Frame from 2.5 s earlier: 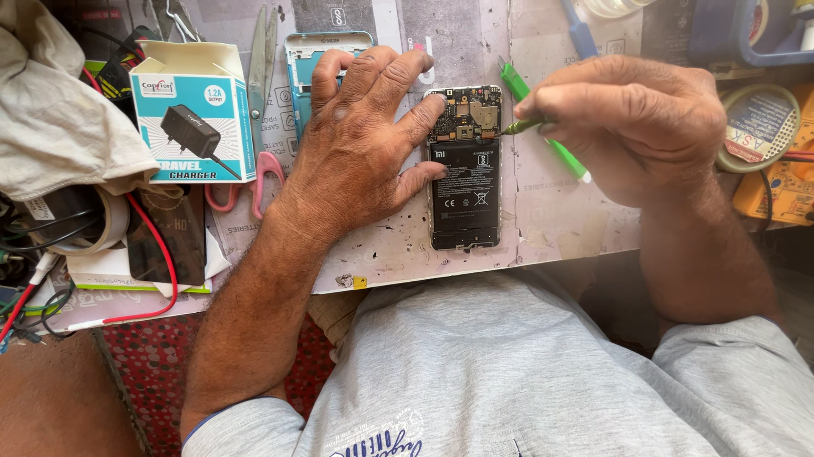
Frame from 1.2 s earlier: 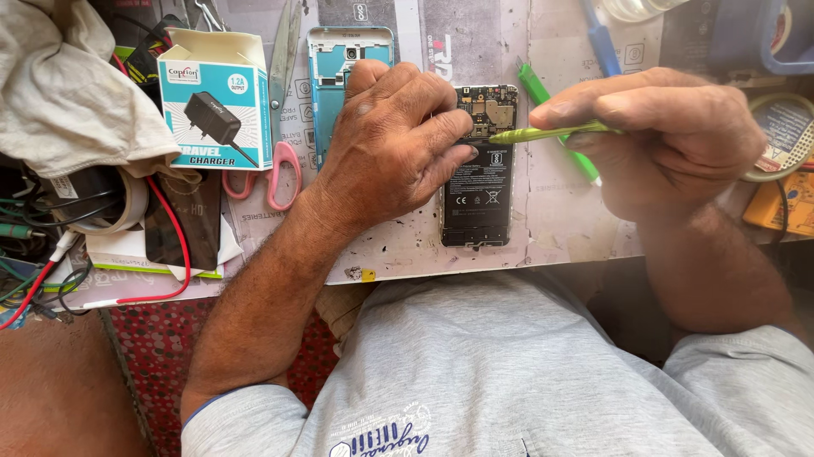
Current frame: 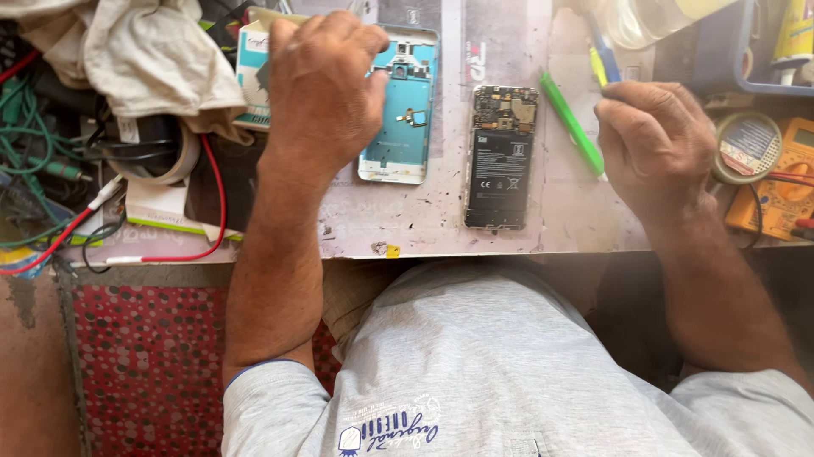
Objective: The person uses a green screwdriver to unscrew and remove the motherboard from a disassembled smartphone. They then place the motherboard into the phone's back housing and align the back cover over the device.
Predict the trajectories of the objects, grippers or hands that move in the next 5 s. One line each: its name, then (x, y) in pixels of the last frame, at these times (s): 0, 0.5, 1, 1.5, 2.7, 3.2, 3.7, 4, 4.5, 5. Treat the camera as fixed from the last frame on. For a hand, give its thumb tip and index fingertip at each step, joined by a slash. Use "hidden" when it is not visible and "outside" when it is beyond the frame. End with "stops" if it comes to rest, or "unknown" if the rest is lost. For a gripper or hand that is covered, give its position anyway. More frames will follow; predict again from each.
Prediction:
small blue fingerprint sensor with flex cable: (417, 118) (417, 118) (417, 118) hidden hidden (484, 117) (521, 95) (514, 119) (506, 121) (504, 125)
left hand: (382, 74)/(385, 43) (377, 57)/(380, 26) (376, 66)/(388, 62) (423, 124)/(417, 100) (408, 116)/(421, 104) (476, 114)/(474, 107) (463, 86)/(468, 77) (446, 124)/(466, 123) (449, 127)/(468, 124) (453, 130)/(479, 115)
right hand: (602, 102)/(606, 108) (510, 132)/(507, 119) (531, 87)/(524, 90) (530, 82)/(524, 68) (509, 88)/(512, 67) (482, 130)/(497, 94) (525, 102)/(519, 74) (521, 117)/(516, 97) (513, 123)/(511, 104) (514, 120)/(517, 95)

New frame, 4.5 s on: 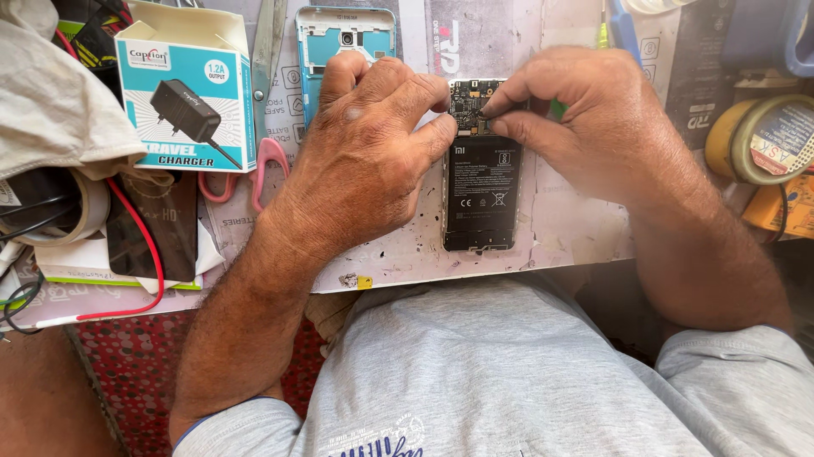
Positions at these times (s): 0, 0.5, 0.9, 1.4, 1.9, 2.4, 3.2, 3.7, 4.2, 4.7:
small blue fingerprint sensor with flex cable: (490, 126) (487, 129) (495, 135) (494, 134) (506, 121) (530, 95) (511, 97) (433, 156) (367, 164) (367, 164)
left hand: (415, 141)/(439, 135) (421, 143)/(454, 123) (279, 72)/(291, 36) (312, 84)/(329, 75) (305, 82)/(329, 66) (296, 84)/(314, 42) (373, 88)/(290, 4) (282, 45)/outside (275, 56)/(284, 32) (289, 59)/(290, 34)
right hand: (498, 127)/(495, 104) (500, 121)/(503, 88) (510, 123)/(518, 90) (506, 124)/(518, 86) (520, 104)/(530, 76) (549, 74)/(565, 66) (534, 84)/(549, 70) (450, 145)/(453, 142) (473, 111)/(477, 91) (527, 89)/(514, 80)

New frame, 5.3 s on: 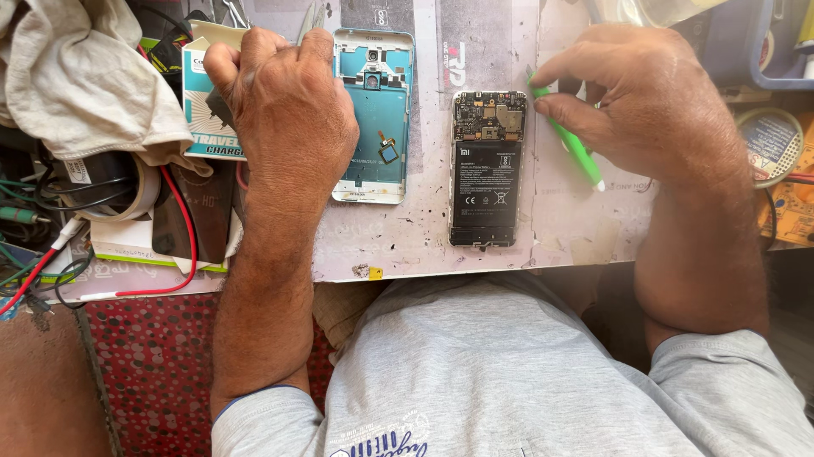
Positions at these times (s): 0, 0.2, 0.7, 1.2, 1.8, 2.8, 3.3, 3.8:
left hand: (315, 80)/(323, 55) (318, 80)/(324, 56) (323, 78)/(327, 56) (326, 79)/(329, 58) (333, 76)/(327, 53) (329, 76)/(327, 54) (330, 75)/(323, 46) (332, 65)/(317, 25)
right hand: (543, 104)/(543, 79) (540, 111)/(533, 100) (533, 121)/(499, 108) (528, 107)/(499, 97) (615, 10)/(594, 2) (615, 8)/(589, 1) (619, 28)/(602, 18) (593, 46)/(597, 29)

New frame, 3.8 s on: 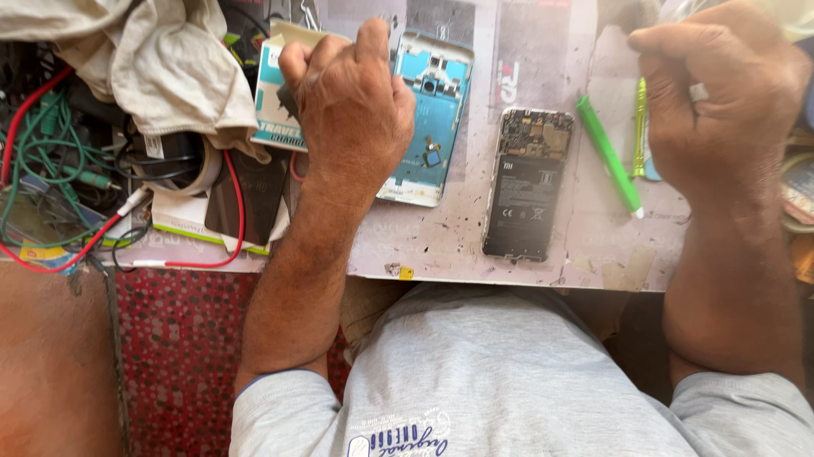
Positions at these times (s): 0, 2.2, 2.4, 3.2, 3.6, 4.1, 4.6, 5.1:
blue phone back cover: (426, 121) (447, 189) (449, 188) (536, 89) (525, 97) (501, 137) (511, 211) (526, 201)
right hand: (643, 73)/(648, 57) (493, 209)/(515, 217) (496, 213)/(524, 225) (586, 109)/(630, 109) (614, 68)/(612, 52) (596, 162)/(614, 145) (551, 272)/(580, 227) (557, 245)/(585, 188)

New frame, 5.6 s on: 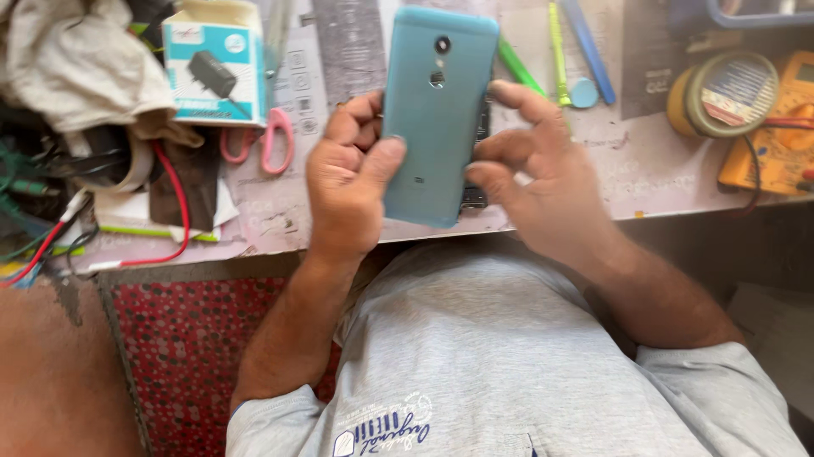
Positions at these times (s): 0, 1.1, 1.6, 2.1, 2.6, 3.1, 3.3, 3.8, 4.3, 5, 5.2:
blue phone back cover: (435, 117) (273, 151) (341, 135) (332, 129) (334, 134) (341, 134) stops
small blue fingerprint sensor with flex cable: hidden (369, 111) (485, 77) (477, 83) stops
left hand: (395, 140)/(389, 94) (250, 151)/(307, 120) (311, 150)/(311, 109) (307, 147)/(309, 117) (311, 148)/(312, 118) (317, 150)/(317, 122) (318, 152)/(319, 121) stops
right hand: (478, 171)/(504, 98) (374, 112)/(370, 98) (489, 77)/(488, 61) (489, 81)/(483, 70) (489, 78)/(484, 63) (490, 77)/(492, 42) (489, 79)/(493, 42) (485, 81)/(491, 36) (491, 77)/(497, 36) (489, 81)/(494, 48) (489, 85)/(488, 63)

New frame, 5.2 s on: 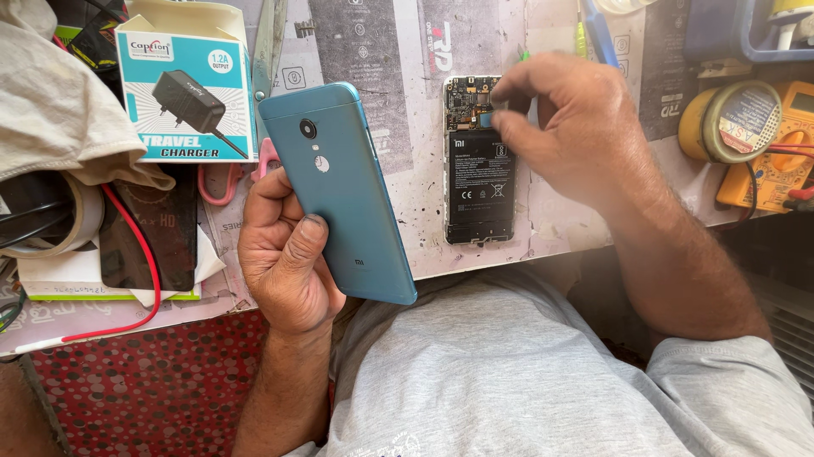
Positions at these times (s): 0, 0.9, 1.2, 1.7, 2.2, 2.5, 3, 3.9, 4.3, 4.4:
blue phone back cover: (340, 193) (481, 162) (480, 173) (485, 171) (484, 167) (483, 167) (485, 166) (480, 164) (483, 171) (466, 169)
left hand: (315, 221)/(308, 178) (467, 182)/(448, 155) (471, 170)/(437, 138) (474, 168)/(441, 122) (473, 167)/(441, 117) (474, 167)/(441, 116) (476, 167)/(441, 117) (475, 164)/(434, 112) (479, 162)/(417, 104) (454, 156)/(409, 105)
right hand: (500, 120)/(501, 95) (508, 176)/(529, 110) (502, 186)/(532, 98) (504, 180)/(537, 89) (500, 181)/(535, 91) (498, 180)/(531, 92) (499, 176)/(531, 92) (507, 181)/(548, 89) (518, 194)/(544, 103) (509, 205)/(529, 120)

